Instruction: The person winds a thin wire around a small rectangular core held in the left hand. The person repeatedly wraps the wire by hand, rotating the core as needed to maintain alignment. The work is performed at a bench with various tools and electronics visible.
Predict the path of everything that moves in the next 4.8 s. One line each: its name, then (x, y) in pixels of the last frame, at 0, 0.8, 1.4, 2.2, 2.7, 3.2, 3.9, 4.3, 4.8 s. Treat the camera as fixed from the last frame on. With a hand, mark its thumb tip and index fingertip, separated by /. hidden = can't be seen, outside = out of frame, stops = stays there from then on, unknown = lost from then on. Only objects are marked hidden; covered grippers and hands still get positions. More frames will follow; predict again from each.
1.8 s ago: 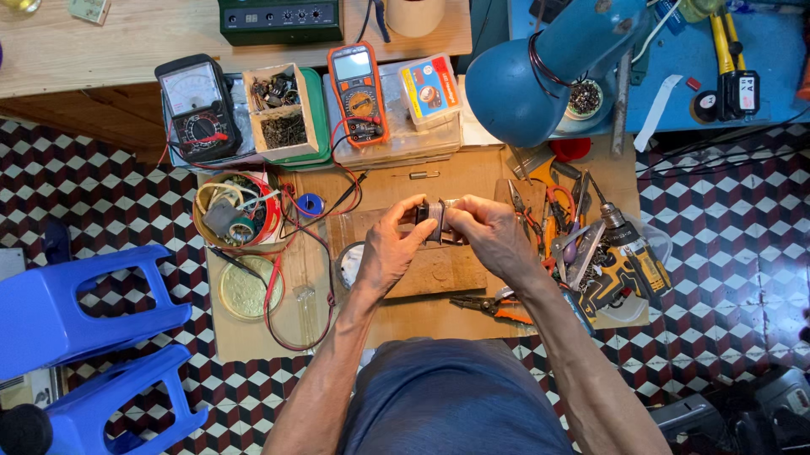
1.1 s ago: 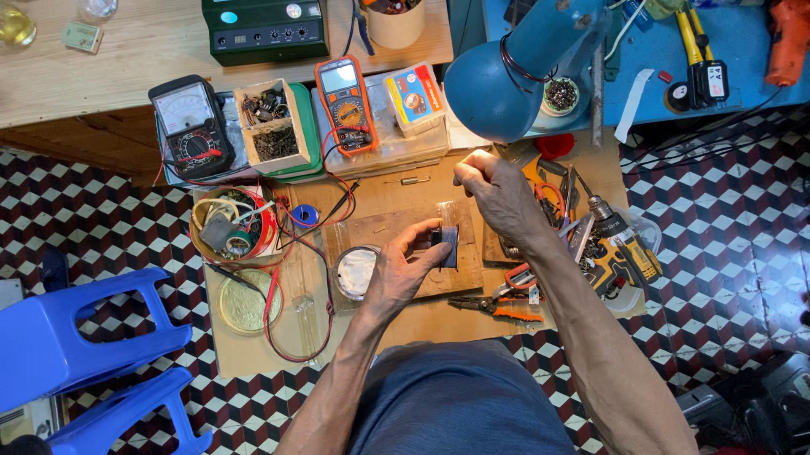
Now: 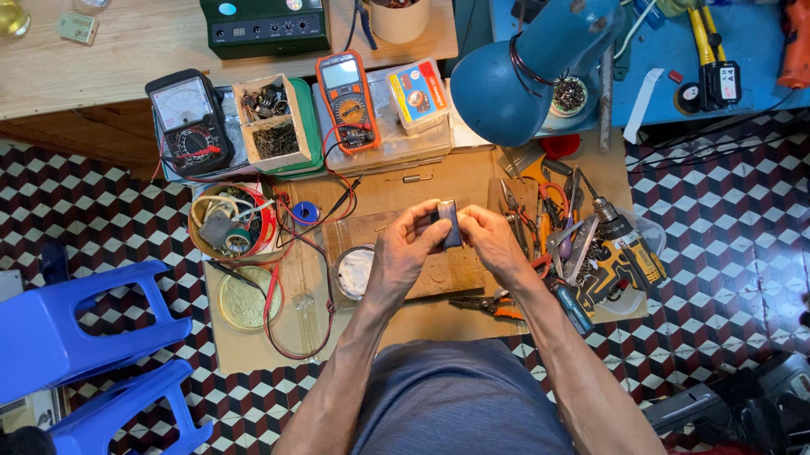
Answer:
small black rectangular bobbin core: (447, 225) (443, 202) (436, 215) (448, 231) (447, 230) (444, 210) (446, 211) (447, 211) (448, 237)
thin copper wire: (459, 217) (456, 234) (452, 220) (453, 189) (452, 202) (455, 236) (459, 239) (458, 239) (453, 204)
left hand: (443, 225)/(439, 203) (440, 201)/(433, 180) (439, 217)/(427, 194) (447, 237)/(441, 211) (447, 232)/(444, 207) (440, 207)/(435, 188) (444, 210)/(441, 189) (447, 210)/(439, 188) (448, 242)/(441, 216)
right hand: (460, 216)/(457, 232) (462, 237)/(458, 243) (457, 220)/(456, 228) (458, 178)/(460, 187) (455, 194)/(454, 209) (459, 238)/(456, 247) (466, 242)/(463, 247) (463, 241)/(460, 247) (457, 201)/(460, 210)

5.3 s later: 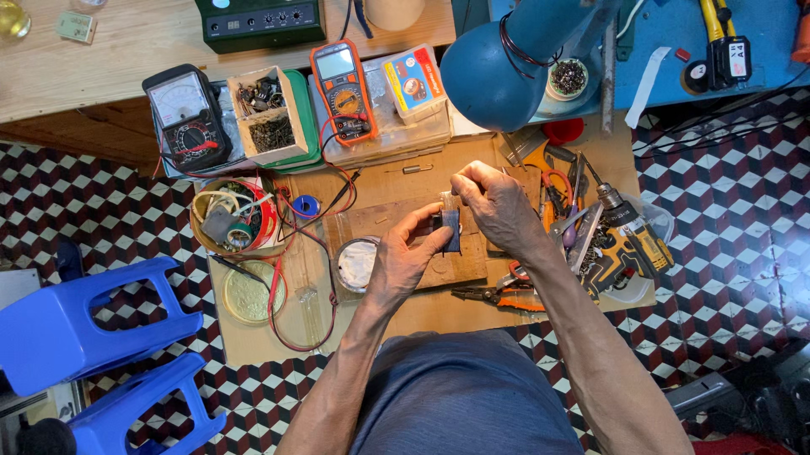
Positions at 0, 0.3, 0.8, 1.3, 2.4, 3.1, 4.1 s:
small black rectangular bobbin core: (448, 230) (448, 230) (449, 226) (440, 192) (433, 207) (449, 234) (452, 220)
thin copper wire: (452, 187) (453, 187) (455, 192) (453, 221) (452, 213) (448, 180) (460, 199)
left hand: (448, 232)/(443, 207) (449, 233)/(443, 207) (450, 229)/(444, 204) (436, 190)/(430, 172) (435, 209)/(423, 185) (449, 238)/(438, 211) (448, 223)/(445, 199)
right hand: (458, 180)/(461, 188) (458, 180)/(460, 189) (459, 186)/(459, 199) (459, 223)/(456, 233) (458, 214)/(456, 224) (451, 171)/(455, 180) (458, 196)/(454, 211)

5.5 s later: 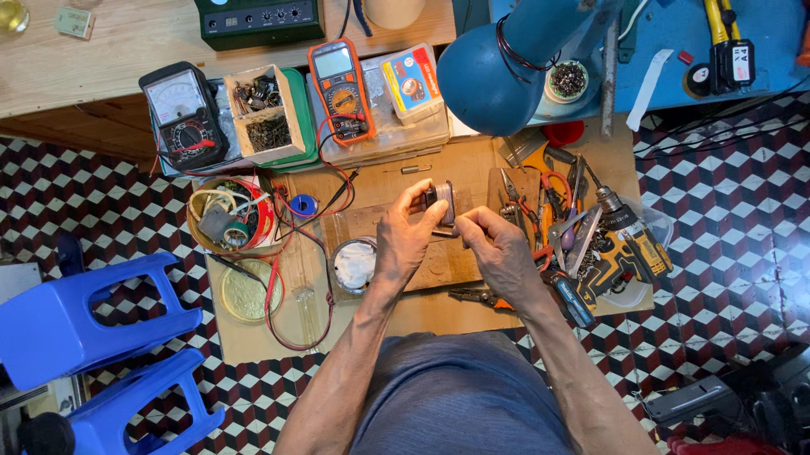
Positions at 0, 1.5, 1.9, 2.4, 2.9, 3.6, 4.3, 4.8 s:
small black rectangular bobbin core: (440, 205) (447, 229) (433, 191) (436, 193) (434, 200) (447, 249) (453, 249) (451, 237)
thin copper wire: (456, 221) (447, 193) (450, 224) (450, 228) (448, 225) (449, 180) (454, 181) (450, 192)
left hand: (442, 205)/(429, 183) (447, 233)/(440, 205) (428, 188)/(421, 170) (431, 192)/(423, 172) (434, 199)/(425, 174) (448, 256)/(440, 225) (451, 254)/(446, 222) (448, 245)/(441, 214)
right hand: (460, 224)/(458, 233) (451, 187)/(453, 204) (455, 224)/(452, 235) (454, 234)/(454, 240) (453, 228)/(452, 237) (453, 163)/(452, 180) (457, 164)/(455, 182) (451, 182)/(450, 199)

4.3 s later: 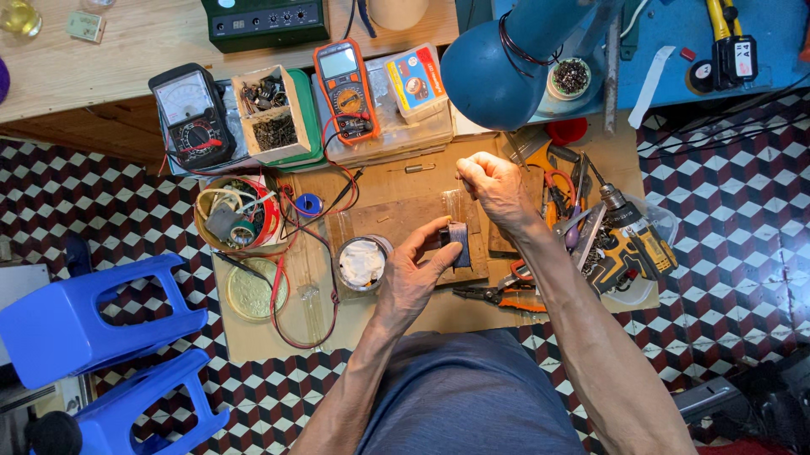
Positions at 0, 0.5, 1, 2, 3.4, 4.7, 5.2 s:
small black rectangular bobbin core: (457, 244) (455, 233) (447, 172) (446, 173) (443, 233) (435, 188) (438, 188)
thin copper wire: (458, 178) (454, 189) (464, 198) (461, 202) (448, 171) (452, 227) (453, 229)
left hand: (456, 249)/(450, 218) (453, 240)/(446, 209) (445, 170)/(438, 145) (445, 172)/(437, 146) (442, 237)/(438, 207) (431, 189)/(426, 165) (435, 190)/(428, 165)
right hand: (461, 161)/(459, 178) (455, 179)/(454, 196) (466, 202)/(462, 215) (463, 207)/(461, 217) (452, 159)/(449, 177) (458, 233)/(455, 242) (457, 237)/(457, 245)

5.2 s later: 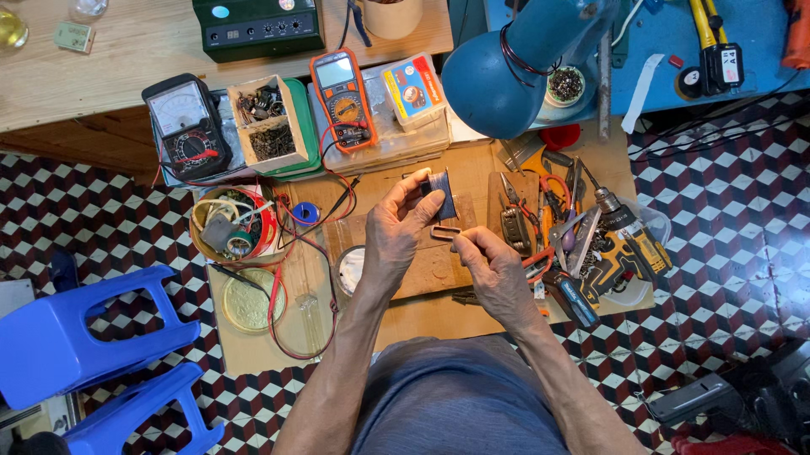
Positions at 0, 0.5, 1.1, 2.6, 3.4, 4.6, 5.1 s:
small black rectangular bobbin core: (439, 196) (448, 221) (447, 229) (451, 230) (452, 230) (443, 198) (445, 199)
thin copper wire: (454, 236) (465, 221) (452, 186) (453, 186) (454, 191) (460, 237) (461, 238)
left hand: (437, 198)/(429, 173) (450, 226)/(440, 198) (447, 236)/(441, 204) (450, 235)/(445, 204) (451, 235)/(444, 205) (438, 198)/(433, 176) (441, 197)/(434, 175)
right hand: (459, 244)/(459, 252) (472, 218)/(468, 237) (457, 175)/(457, 197) (457, 173)/(461, 195) (457, 184)/(461, 203) (464, 243)/(463, 251) (463, 243)/(461, 252)

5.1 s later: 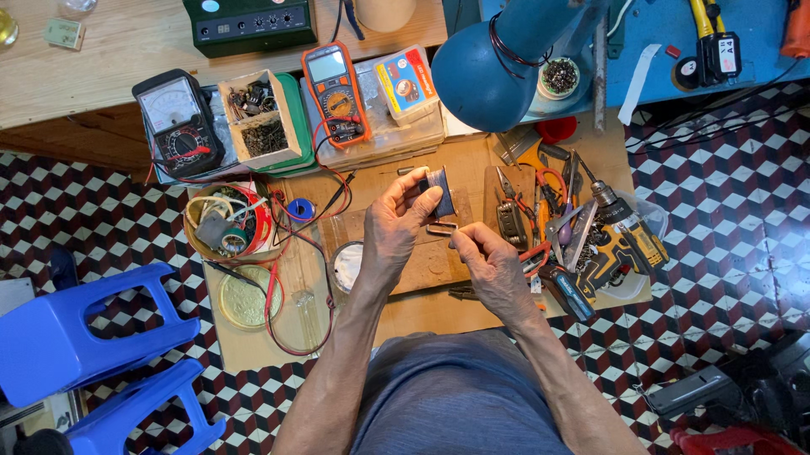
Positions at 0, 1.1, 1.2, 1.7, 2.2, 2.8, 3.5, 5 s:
small black rectangular bobbin core: (438, 193) (445, 230) (445, 230) (447, 230) (448, 229) (441, 199) (442, 203) (445, 222)
thin copper wire: (454, 233) (445, 186) (445, 186) (448, 184) (448, 194) (455, 227) (455, 230) (446, 179)
left hand: (433, 192)/(426, 170) (444, 235)/(436, 204) (444, 234)/(436, 203) (447, 235)/(440, 204) (446, 232)/(441, 204) (436, 200)/(431, 176) (440, 202)/(433, 178) (445, 226)/(439, 197)
right hand: (457, 238)/(455, 247) (449, 177)/(454, 199) (449, 176)/(454, 199) (451, 176)/(453, 195) (452, 188)/(450, 205) (461, 232)/(459, 247) (460, 233)/(460, 248) (449, 169)/(453, 189)

